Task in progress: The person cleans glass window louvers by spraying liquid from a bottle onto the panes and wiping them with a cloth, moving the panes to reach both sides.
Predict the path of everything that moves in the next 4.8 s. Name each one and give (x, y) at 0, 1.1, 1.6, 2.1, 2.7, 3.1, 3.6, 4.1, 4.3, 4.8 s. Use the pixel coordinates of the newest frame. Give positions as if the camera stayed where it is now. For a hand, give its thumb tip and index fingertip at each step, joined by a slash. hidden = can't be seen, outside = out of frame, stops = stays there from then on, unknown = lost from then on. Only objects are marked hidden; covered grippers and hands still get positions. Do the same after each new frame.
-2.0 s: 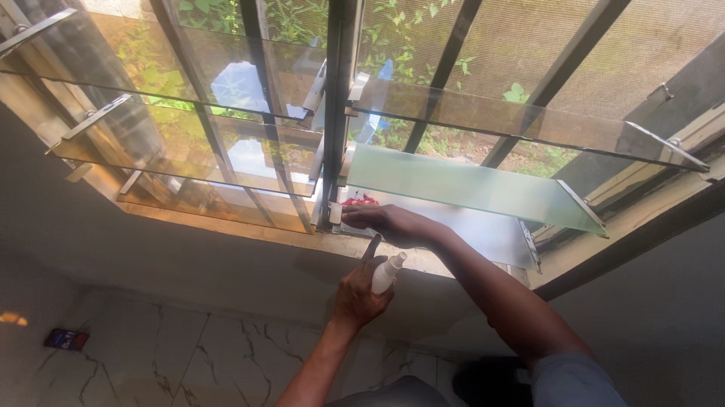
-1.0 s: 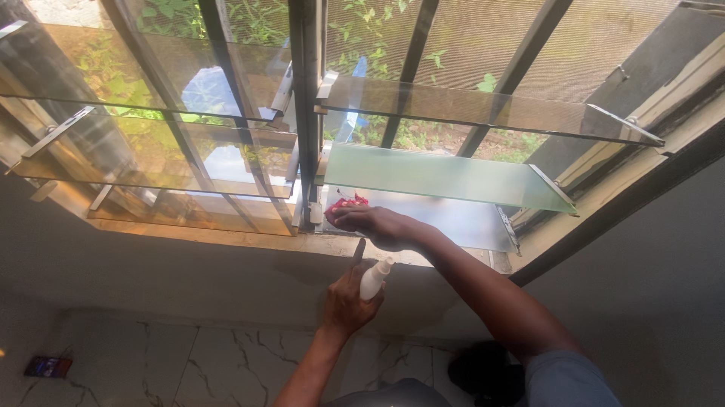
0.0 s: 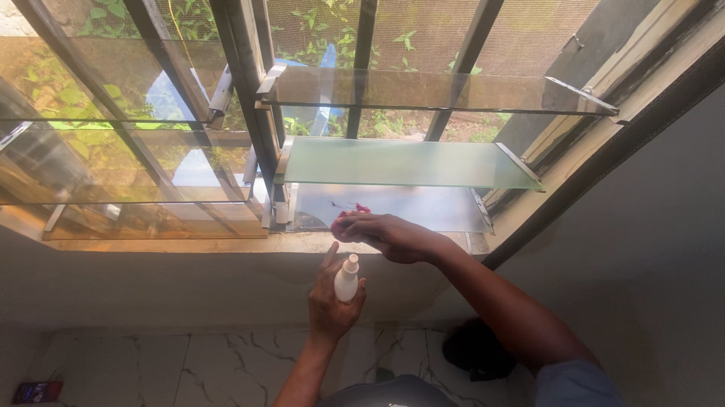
white spray bottle with red label: (347, 283) (278, 247) (284, 241) (290, 246) (355, 266) (352, 269) (318, 284) (299, 286) (297, 289) (321, 298)
dark red cloth: (349, 222) (368, 204) (367, 204) (370, 206) (479, 199) (441, 192) (356, 188) (331, 212) (326, 252) (382, 286)
clear tinted glass louver: (425, 92) (443, 87) (448, 88) (446, 88) (440, 90) stops
left hand: (365, 279)/(349, 258) (294, 224)/(269, 223) (290, 217)/(269, 210) (295, 224)/(274, 219) (376, 264)/(358, 245) (373, 271)/(355, 251) (341, 282)/(324, 269) (326, 284)/(302, 266) (317, 285)/(297, 262) (321, 263)/(319, 223)
right hand: (355, 241)/(340, 237) (355, 238)/(351, 207) (368, 225)/(351, 206) (360, 238)/(355, 207) (469, 202)/(462, 199) (433, 184)/(425, 170) (345, 196)/(342, 186) (320, 228)/(309, 211) (328, 270)/(315, 253) (394, 287)/(386, 271)

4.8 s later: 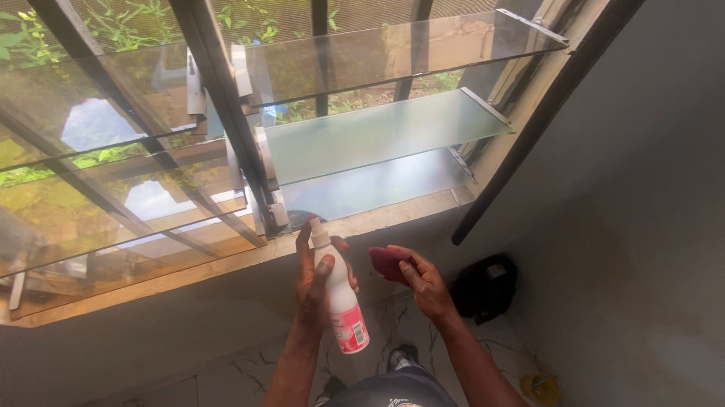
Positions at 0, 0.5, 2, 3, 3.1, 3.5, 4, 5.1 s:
white spray bottle with red label: (339, 294) (356, 252) (366, 227) (368, 227) (381, 228) (373, 255) (356, 242) (359, 237)
dark red cloth: (390, 265) (414, 255) (449, 269) (455, 281) (455, 283) (448, 293) (438, 297) (438, 296)
left hand: (329, 260)/(313, 222) (350, 224)/(301, 195) (351, 204)/(295, 199) (361, 198)/(306, 185) (376, 201)/(349, 178) (369, 230)/(324, 211) (350, 216)/(311, 200) (351, 209)/(300, 193)
right hand: (401, 262)/(389, 250) (430, 250)/(414, 241) (461, 261)/(443, 256) (466, 272)/(446, 269) (465, 274)/(446, 270) (459, 282)/(439, 278) (449, 288)/(431, 283) (449, 288)/(431, 283)

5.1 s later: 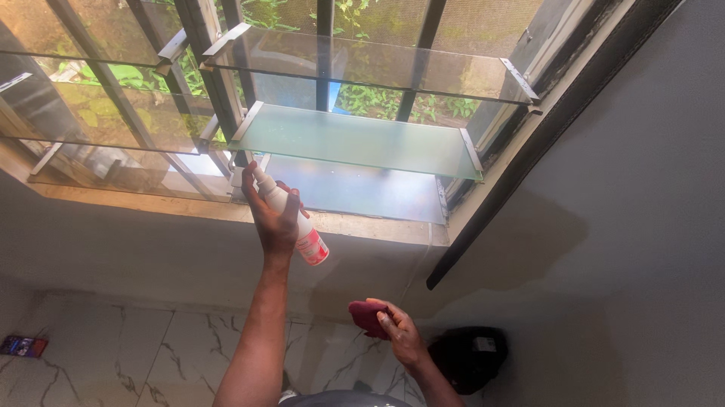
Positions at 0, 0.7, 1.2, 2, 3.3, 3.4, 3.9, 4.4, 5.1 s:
white spray bottle with red label: (294, 220) (315, 265) (299, 265) (290, 231) (284, 234) (292, 246) (316, 264) (317, 263) (303, 239)
dark red cloth: (368, 317) (372, 262) (340, 264) (341, 272) (358, 293) (357, 293) (362, 291) (370, 293) (366, 296)
left hand: (296, 194)/(256, 163) (331, 245)/(308, 199) (320, 256)/(308, 211) (296, 210)/(265, 167) (290, 207)/(266, 170) (302, 225)/(283, 182) (314, 234)/(306, 204) (299, 222)/(322, 225) (313, 222)/(274, 179)
right hand: (380, 313)/(369, 302) (388, 247)/(376, 235) (337, 223)/(324, 220) (356, 234)/(339, 235) (368, 256)/(352, 260) (368, 256)/(352, 260) (373, 255)/(358, 259) (382, 257)/(367, 260) (376, 260)/(362, 264)

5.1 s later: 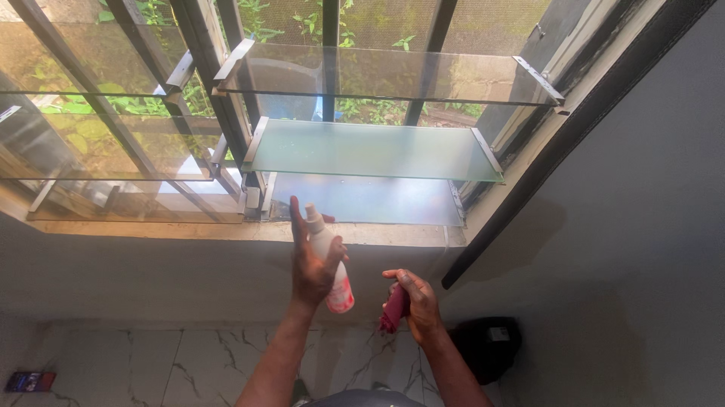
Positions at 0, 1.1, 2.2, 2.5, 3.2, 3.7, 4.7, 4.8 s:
white spray bottle with red label: (328, 260) (291, 236) (292, 241) (295, 239) (270, 232) (267, 235) (311, 222) (316, 220)
dark red cloth: (394, 309) (388, 319) (403, 330) (407, 332) (408, 334) stops
left hand: (337, 241)/(292, 199) (301, 214)/(271, 188) (300, 218)/(274, 197) (302, 213)/(274, 192) (276, 207)/(248, 185) (274, 210)/(248, 187) (319, 199)/(304, 174) (325, 199)/(308, 173)
right hand: (401, 271)/(386, 275) (393, 281)/(379, 287) (406, 293)/(391, 299) (410, 296)/(395, 301) (410, 297)/(395, 303) stops

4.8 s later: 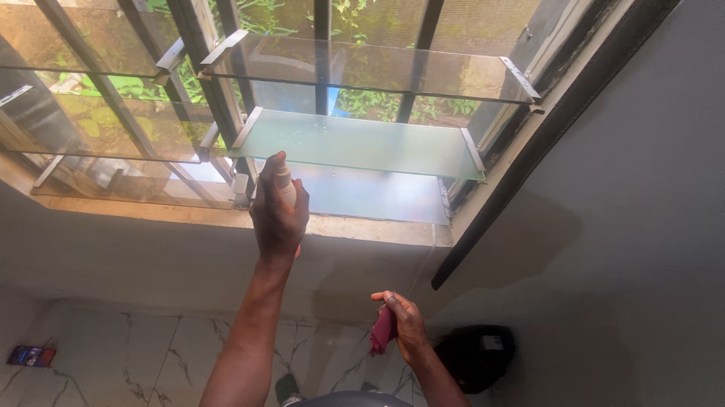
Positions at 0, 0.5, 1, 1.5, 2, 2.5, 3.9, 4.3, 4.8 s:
white spray bottle with red label: (287, 200) (335, 204) (315, 215) (263, 214) (301, 225) (332, 224) (256, 199) (253, 190) (260, 193)
dark red cloth: (383, 329) (389, 332) (390, 334) (386, 336) (383, 335) (386, 341) (345, 305) (347, 278) (352, 258)
left hand: (298, 182)/(279, 154) (343, 189)/(327, 155) (321, 194)/(287, 163) (256, 183)/(214, 164) (291, 191)/(255, 175) (328, 190)/(294, 168) (280, 201)/(255, 177) (281, 195)/(251, 172) (281, 222)/(255, 208)
right hand: (388, 293)/(374, 299) (395, 295)/(380, 301) (396, 297)/(381, 304) (392, 299)/(377, 306) (387, 298)/(374, 305) (392, 302)/(378, 309) (354, 297)/(351, 278) (365, 268)/(358, 260) (362, 265)/(366, 248)

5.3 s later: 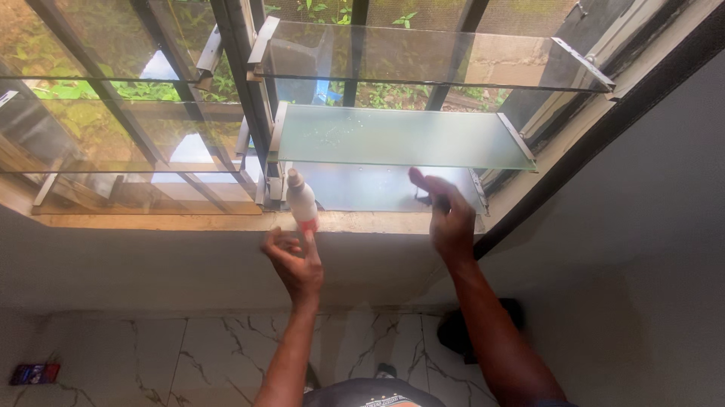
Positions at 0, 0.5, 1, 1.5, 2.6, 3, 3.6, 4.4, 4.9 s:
dark red cloth: (431, 192) (419, 168) (355, 176) (348, 198) (362, 217) (426, 186) (459, 153) (468, 137) (468, 137)
left hand: (309, 233)/(280, 228) (345, 213)/(354, 206) (344, 209)/(356, 206) (341, 209)/(349, 198) (334, 245)/(341, 233) (359, 181)/(366, 179) (371, 154)/(370, 144) (369, 160)/(368, 167) (367, 163)/(375, 170)
right hand: (436, 192)/(424, 176) (416, 166)/(407, 158) (351, 195)/(344, 170) (353, 213)/(336, 203) (371, 210)/(359, 203) (448, 181)/(441, 161) (471, 168)/(471, 139) (489, 143)/(489, 124) (498, 155)/(500, 132)

